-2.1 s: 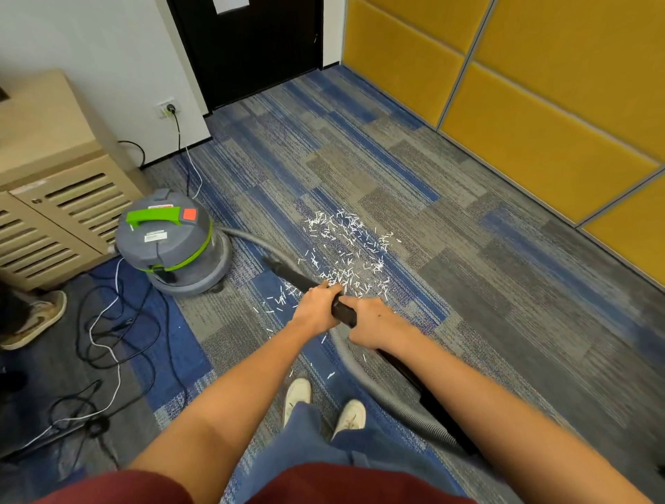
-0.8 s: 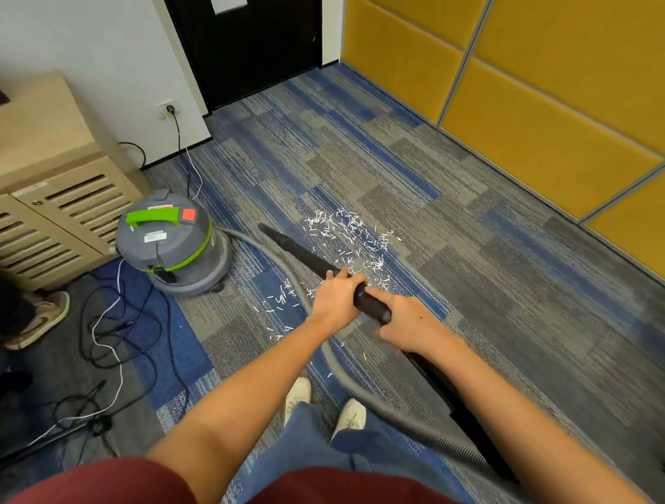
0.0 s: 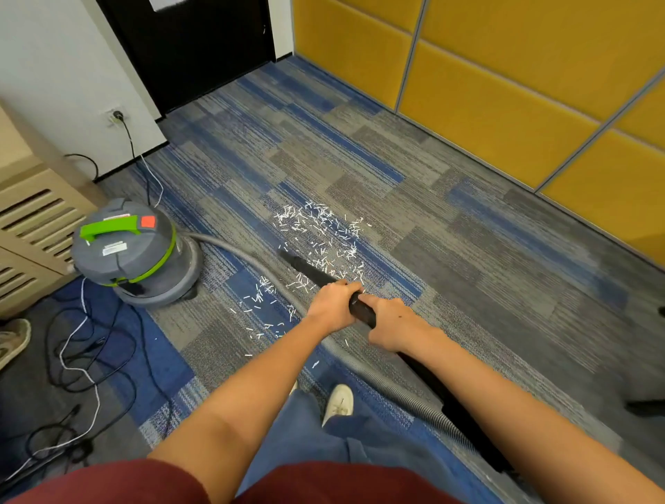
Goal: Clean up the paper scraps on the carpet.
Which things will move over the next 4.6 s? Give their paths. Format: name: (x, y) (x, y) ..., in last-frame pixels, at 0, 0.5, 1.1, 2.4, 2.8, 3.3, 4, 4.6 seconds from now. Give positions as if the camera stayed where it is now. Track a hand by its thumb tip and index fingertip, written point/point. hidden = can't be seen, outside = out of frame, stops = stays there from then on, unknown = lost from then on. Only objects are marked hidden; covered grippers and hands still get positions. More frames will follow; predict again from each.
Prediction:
black vacuum wand with grey hose: (362, 311) (356, 314) (376, 323) (367, 323) (339, 264) (279, 236) (251, 173) (213, 115)
left hand: (355, 308)/(360, 297) (351, 312)/(357, 297) (370, 319)/(375, 307) (357, 318)/(361, 292) (331, 269)/(323, 255) (289, 259)/(284, 238) (269, 199)/(256, 176) (232, 155)/(213, 124)
right hand: (371, 330)/(353, 294) (367, 335)/(349, 302) (386, 345)/(368, 310) (383, 349)/(351, 302) (353, 280)/(336, 260) (291, 219)/(284, 215) (243, 130)/(281, 116) (182, 76)/(217, 27)

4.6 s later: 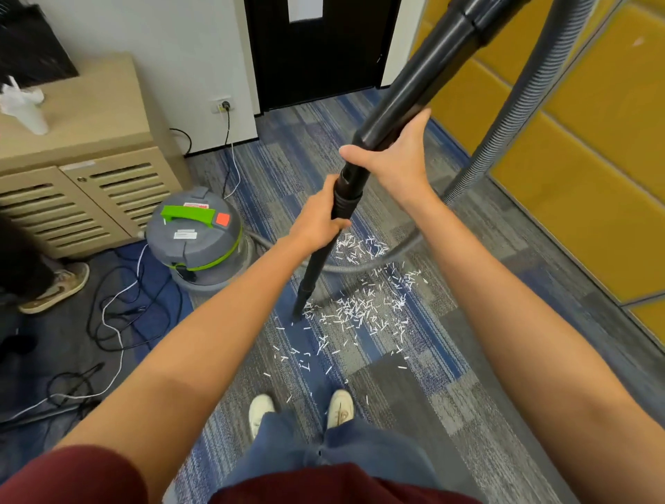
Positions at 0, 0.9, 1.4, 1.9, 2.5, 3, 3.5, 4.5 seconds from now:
black vacuum wand with grey hose: (351, 183) (303, 184) (327, 192) (340, 175) (334, 188) (339, 190) (344, 190) (369, 188)
left hand: (350, 222)/(343, 184) (307, 221)/(299, 181) (331, 230)/(323, 189) (344, 212)/(336, 173) (338, 218)/(329, 173) (343, 223)/(336, 180) (347, 221)/(340, 179) (367, 221)/(364, 182)
right hand: (344, 147)/(397, 106) (298, 147)/(350, 110) (323, 146)/(369, 116) (330, 128)/(388, 84) (330, 154)/(384, 111) (333, 154)/(384, 113) (337, 153)/(389, 109) (370, 155)/(426, 117)

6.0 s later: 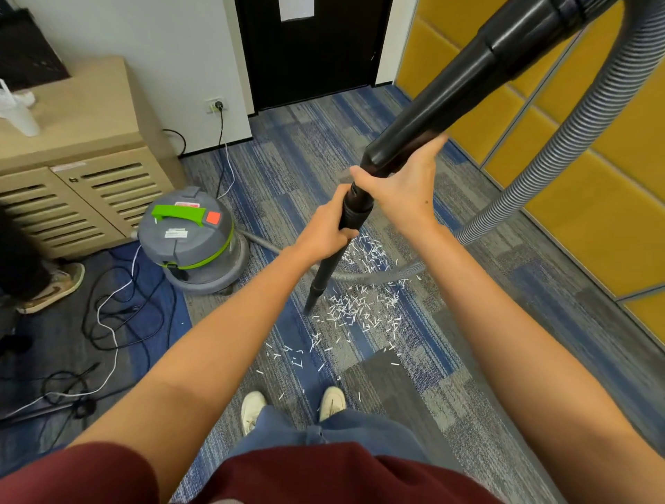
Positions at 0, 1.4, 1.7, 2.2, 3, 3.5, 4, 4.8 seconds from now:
black vacuum wand with grey hose: (359, 201) (398, 204) (403, 216) (430, 219) (321, 230) (338, 242) (339, 251) (228, 275)
left hand: (357, 232)/(356, 196) (392, 240)/(391, 198) (397, 249)/(396, 212) (419, 251)/(421, 210) (324, 265)/(314, 225) (336, 278)/(332, 233) (350, 281)/(337, 236) (254, 281)/(233, 251)
right hand: (359, 169)/(415, 130) (405, 171)/(471, 127) (411, 185)/(470, 146) (435, 185)/(500, 145) (317, 204)/(370, 147) (329, 214)/(395, 164) (315, 233)/(387, 178) (196, 260)/(229, 198)

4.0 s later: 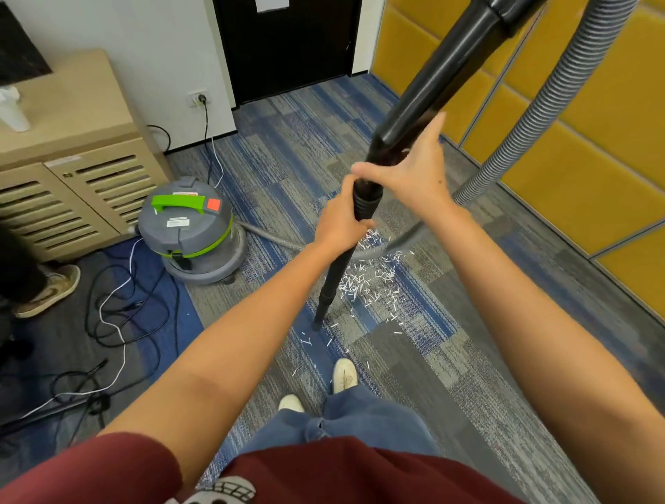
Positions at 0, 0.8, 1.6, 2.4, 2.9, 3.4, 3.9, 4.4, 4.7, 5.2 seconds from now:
black vacuum wand with grey hose: (368, 190) (278, 212) (305, 224) (415, 195) (374, 182) (345, 201) (414, 197) (458, 190) (452, 181) (458, 193)
left hand: (376, 220)/(360, 183) (298, 219)/(276, 195) (323, 236)/(306, 215) (429, 204)/(415, 186) (387, 194)/(373, 174) (356, 212)/(343, 196) (423, 212)/(412, 193) (467, 205)/(460, 184) (458, 199)/(451, 176) (462, 209)/(454, 189)
right hand: (353, 166)/(410, 116) (257, 193)/(277, 139) (289, 213)/(314, 176) (410, 181)/(429, 150) (368, 166)/(386, 130) (339, 189)/(358, 162) (409, 183)/(431, 157) (458, 174)/(479, 144) (453, 165)/(479, 136) (458, 178)/(481, 151)

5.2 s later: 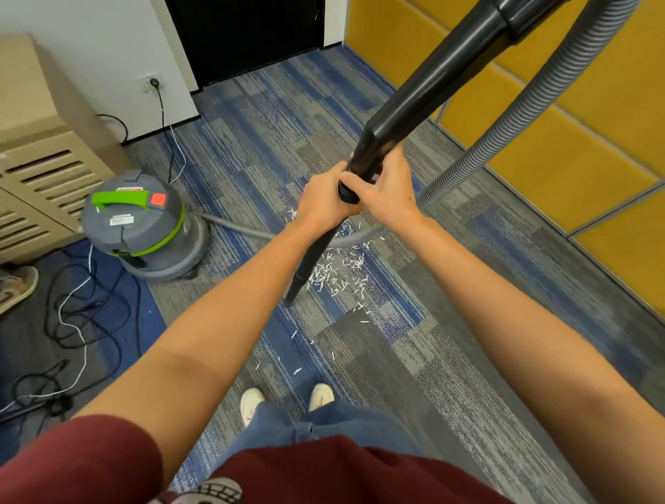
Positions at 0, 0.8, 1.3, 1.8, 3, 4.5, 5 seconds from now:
black vacuum wand with grey hose: (351, 189) (281, 201) (223, 231) (259, 227) (289, 247) (294, 259) (332, 194)
left hand: (361, 206)/(353, 184) (291, 242)/(292, 221) (240, 263)/(236, 244) (277, 255)/(270, 237) (313, 252)/(283, 229) (318, 259)/(290, 241) (354, 200)/(321, 176)
right hand: (341, 173)/(370, 141) (273, 186)/(279, 142) (198, 217)/(222, 162) (234, 203)/(269, 155) (265, 225)/(300, 174) (272, 240)/(301, 192) (312, 174)/(345, 114)

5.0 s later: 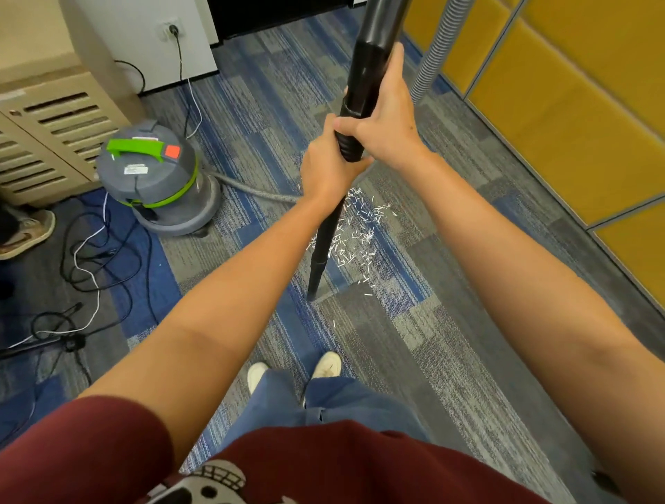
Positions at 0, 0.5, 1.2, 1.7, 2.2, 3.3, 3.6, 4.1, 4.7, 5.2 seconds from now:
black vacuum wand with grey hose: (350, 143) (362, 152) (396, 141) (433, 132) (470, 130) (477, 82) (475, 73) (479, 81) (462, 87) (467, 72)
left hand: (372, 152)/(340, 124) (381, 166)/(352, 140) (414, 154)/(386, 131) (441, 152)/(431, 125) (490, 148)/(473, 123) (494, 96)/(478, 72) (495, 89)/(475, 63) (495, 99)/(479, 74) (479, 104)/(458, 83) (482, 91)/(466, 68)
right hand: (332, 116)/(373, 52) (341, 129)/(373, 79) (378, 117)/(415, 63) (421, 102)/(470, 57) (461, 103)/(504, 53) (471, 56)/(505, 9) (469, 47)/outside (473, 55)/(507, 8) (459, 59)/(494, 14) (463, 44)/(500, 3)

